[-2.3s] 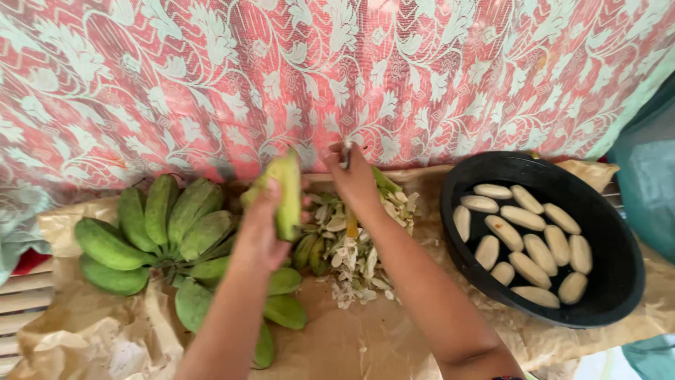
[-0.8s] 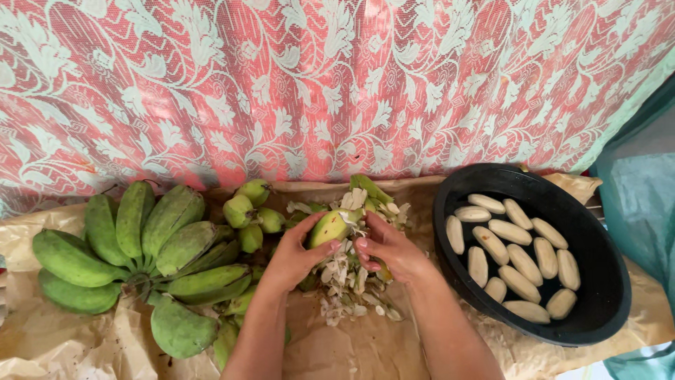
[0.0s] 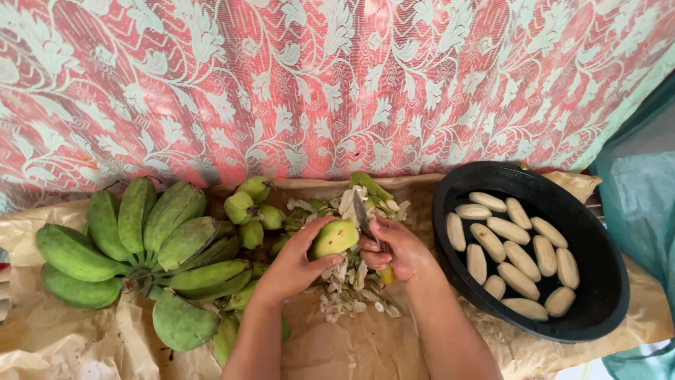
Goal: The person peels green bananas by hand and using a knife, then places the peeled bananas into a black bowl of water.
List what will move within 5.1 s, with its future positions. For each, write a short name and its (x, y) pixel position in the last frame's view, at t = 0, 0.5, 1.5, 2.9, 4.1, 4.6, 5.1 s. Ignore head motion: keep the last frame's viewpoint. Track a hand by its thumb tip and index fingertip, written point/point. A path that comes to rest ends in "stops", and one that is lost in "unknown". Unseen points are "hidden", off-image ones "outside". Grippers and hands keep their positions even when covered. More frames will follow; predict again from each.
short plump banana: (335, 239) (341, 248) (304, 217) (324, 205) (344, 214) (342, 216) (321, 207)
small yellow-handled knife: (371, 236) (372, 236) (342, 229) (362, 239) (367, 237) (380, 230) (378, 232)
left hand: (341, 260)/(334, 219) (338, 256)/(342, 226) (299, 223)/(311, 211) (306, 196)/(319, 185) (337, 204)/(343, 192) (330, 205)/(337, 191) (300, 201)/(317, 191)
right hand: (375, 221)/(372, 232) (372, 216)/(371, 232) (335, 234)/(336, 211) (357, 225)/(346, 209) (357, 225)/(357, 199) (375, 211)/(362, 198) (381, 209)/(365, 202)

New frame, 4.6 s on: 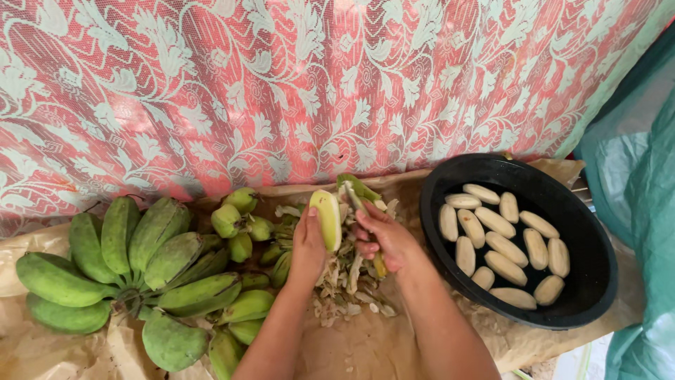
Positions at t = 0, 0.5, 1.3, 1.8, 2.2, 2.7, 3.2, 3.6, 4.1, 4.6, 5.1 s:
short plump banana: (327, 220) (306, 213) (297, 214) (300, 211) (309, 214) (312, 214) (317, 217) (315, 216) (305, 218) (314, 218) (307, 222)
small yellow-handled knife: (366, 230) (364, 232) (330, 236) (340, 240) (341, 235) (348, 241) (348, 241) (356, 240) (343, 247) (348, 242) (366, 231)
left hand: (314, 210)/(321, 195) (284, 208)/(300, 197) (274, 213)/(287, 196) (278, 208)/(290, 190) (299, 211)/(302, 195) (294, 210)/(301, 192) (306, 214)/(313, 198) (301, 213)/(305, 195) (294, 212)/(294, 197) (314, 216)/(306, 199) (286, 209)/(305, 197)
right hand: (359, 211)/(346, 200) (364, 209)/(349, 204) (317, 244)/(317, 212) (335, 231)/(323, 214) (330, 229)/(327, 208) (342, 229)/(331, 212) (341, 229)/(331, 216) (350, 216)/(337, 213) (330, 242)/(324, 218) (340, 231)/(334, 223) (363, 214)/(354, 200)

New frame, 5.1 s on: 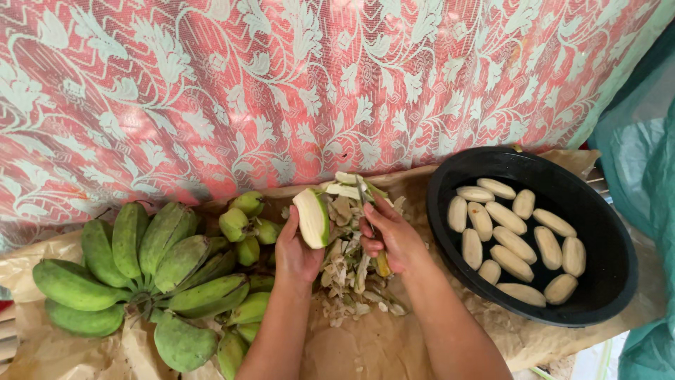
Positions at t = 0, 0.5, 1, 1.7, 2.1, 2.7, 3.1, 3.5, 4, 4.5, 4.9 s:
short plump banana: (312, 218) (306, 217) (305, 209) (316, 211) (323, 215) (331, 219) (330, 222) (336, 216) (344, 218) (344, 226) (310, 212)
small yellow-handled knife: (372, 226) (384, 217) (341, 236) (350, 241) (357, 238) (364, 239) (382, 228) (385, 223) (368, 231) (379, 233) (352, 223)
left hand: (291, 206)/(310, 194) (285, 206)/(304, 196) (285, 207)/(289, 193) (309, 208)/(303, 186) (317, 212)/(311, 188) (331, 220)/(319, 189) (324, 216)/(329, 193) (339, 218)/(327, 193) (347, 228)/(335, 199) (343, 228)/(338, 200) (299, 212)/(295, 191)
right hand: (368, 209)/(359, 195) (381, 202)/(372, 187) (326, 243)/(332, 205) (339, 241)/(336, 214) (354, 225)/(344, 217) (360, 224)/(347, 212) (378, 212)/(364, 196) (369, 226)/(373, 192) (359, 227)/(357, 198) (381, 214)/(362, 205) (345, 236)/(355, 200)

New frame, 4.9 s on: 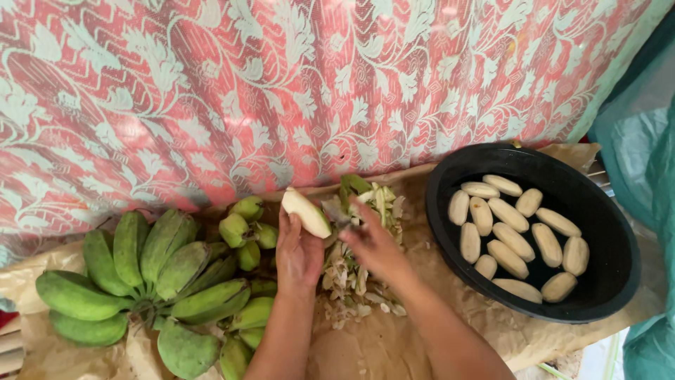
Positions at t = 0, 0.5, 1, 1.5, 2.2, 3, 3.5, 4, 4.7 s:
short plump banana: (307, 213) (303, 214) (305, 215) (310, 214) (323, 216) (319, 213) (312, 214) (320, 214) (339, 220)
small yellow-handled knife: (350, 224) (334, 241) (340, 245) (357, 245) (350, 244) (360, 240) (343, 242) (364, 240) (363, 235)
left hand: (296, 214)/(293, 192) (295, 216)/(295, 201) (293, 213)/(293, 194) (298, 212)/(303, 189) (327, 221)/(319, 199) (305, 213)/(311, 194) (305, 215)/(304, 199) (313, 217)/(310, 193) (342, 231)/(335, 205)
right hand: (343, 237)/(353, 201) (322, 251)/(327, 214) (326, 249)/(324, 212) (347, 235)/(336, 216) (340, 234)/(336, 210) (357, 221)/(342, 207) (328, 247)/(332, 211) (354, 228)/(349, 227) (355, 230)/(353, 199)

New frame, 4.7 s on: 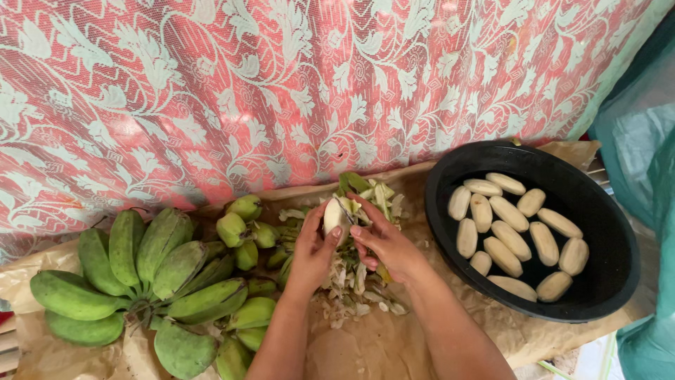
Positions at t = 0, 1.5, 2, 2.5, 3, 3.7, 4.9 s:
short plump banana: (336, 218) (311, 209) (304, 213) (307, 215) (308, 215) (312, 216) (323, 221)
small yellow-handled knife: (361, 234) (341, 233) (373, 228) (343, 241) (338, 250) (343, 249) (351, 239)
left hand: (339, 230)/(332, 204) (298, 218)/(298, 203) (291, 217)/(294, 195) (289, 215)/(299, 199) (293, 217)/(303, 200) (297, 215)/(308, 200) (316, 222)/(315, 197)
right hand: (352, 229)/(350, 198) (328, 245)/(335, 203) (369, 214)/(362, 198) (333, 256)/(335, 218) (324, 260)/(323, 214) (335, 256)/(327, 216) (341, 241)/(334, 211)

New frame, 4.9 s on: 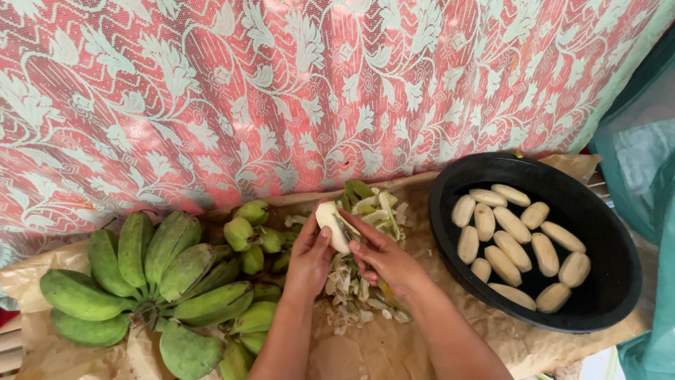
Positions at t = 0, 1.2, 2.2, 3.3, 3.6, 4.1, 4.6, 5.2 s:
short plump banana: (332, 226) (320, 224) (343, 239) (314, 226) (318, 226) (326, 227) (345, 245) (304, 232)
small yellow-handled knife: (360, 244) (347, 251) (385, 215) (355, 239) (348, 258) (353, 259) (380, 225) (332, 271)
left hand: (326, 226)/(325, 202) (301, 218)/(325, 209) (329, 225)/(345, 215) (295, 219)/(311, 206) (302, 220)/(314, 206) (313, 222)/(322, 209) (331, 229)/(347, 219) (288, 222)/(308, 213)
right hand: (350, 246)/(343, 216) (339, 267)/(337, 220) (376, 219)/(386, 187) (342, 248)/(347, 210) (336, 273)/(332, 224) (347, 273)/(343, 223) (367, 230)/(370, 195) (326, 287)/(321, 241)

